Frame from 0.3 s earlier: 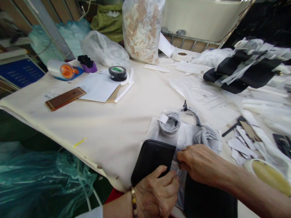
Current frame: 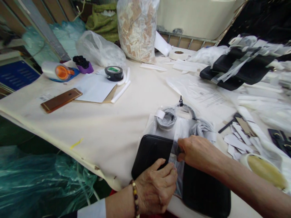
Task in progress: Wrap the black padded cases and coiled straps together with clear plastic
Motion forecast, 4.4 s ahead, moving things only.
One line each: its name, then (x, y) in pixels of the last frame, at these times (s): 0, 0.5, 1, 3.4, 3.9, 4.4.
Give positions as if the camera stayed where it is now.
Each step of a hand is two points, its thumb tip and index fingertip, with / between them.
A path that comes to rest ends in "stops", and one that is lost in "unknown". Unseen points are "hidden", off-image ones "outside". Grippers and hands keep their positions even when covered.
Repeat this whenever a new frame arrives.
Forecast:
piece of clear tape: hidden hidden hidden outside (260, 194) (171, 164)
right hand: (181, 151)/(183, 149) (191, 176)/(174, 164) (181, 184)/(171, 169) outside (194, 173)/(201, 187) (181, 157)/(178, 163)

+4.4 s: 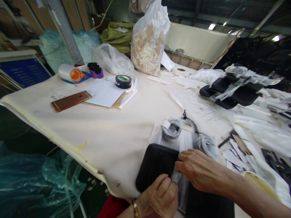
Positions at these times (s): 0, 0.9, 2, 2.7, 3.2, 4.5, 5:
black padded cases with coiled straps in clear plastic: (183, 168) (183, 168) (187, 176) (185, 173) (186, 169) (189, 172) (204, 172)
piece of clear tape: (176, 174) (178, 165) hidden hidden hidden hidden hidden
left hand: (174, 196)/(178, 192) (177, 200)/(178, 191) (151, 172)/(152, 157) (151, 144)/(150, 151) (158, 138)/(151, 142) (162, 154)/(157, 152) (171, 147)/(168, 147)
right hand: (185, 168)/(182, 175) (184, 159)/(180, 156) (223, 211)/(221, 189) (229, 189)/(222, 186) (235, 191)/(232, 183) (221, 181)/(227, 173) (220, 217)/(211, 210)

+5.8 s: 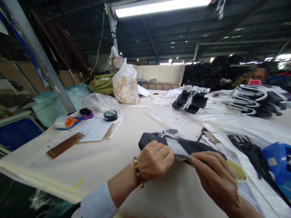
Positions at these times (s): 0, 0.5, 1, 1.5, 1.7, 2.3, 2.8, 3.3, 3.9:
black padded cases with coiled straps in clear plastic: (177, 147) (174, 148) (167, 159) (165, 163) (162, 165) (163, 166) (162, 165) stops
left hand: (173, 156)/(173, 153) (169, 158)/(169, 160) (155, 179)/(166, 162) (163, 183)/(167, 170) (159, 183)/(165, 172) (144, 153)/(147, 142) (151, 145)/(152, 145) (157, 143)/(151, 147) (155, 141)/(149, 138)
right hand: (196, 161)/(189, 160) (199, 166)/(190, 161) (191, 184)/(178, 175) (174, 199)/(171, 185) (174, 190)/(176, 171) (183, 168)/(186, 156) (176, 164)/(180, 157) (179, 162)/(183, 163) (200, 170)/(196, 169)

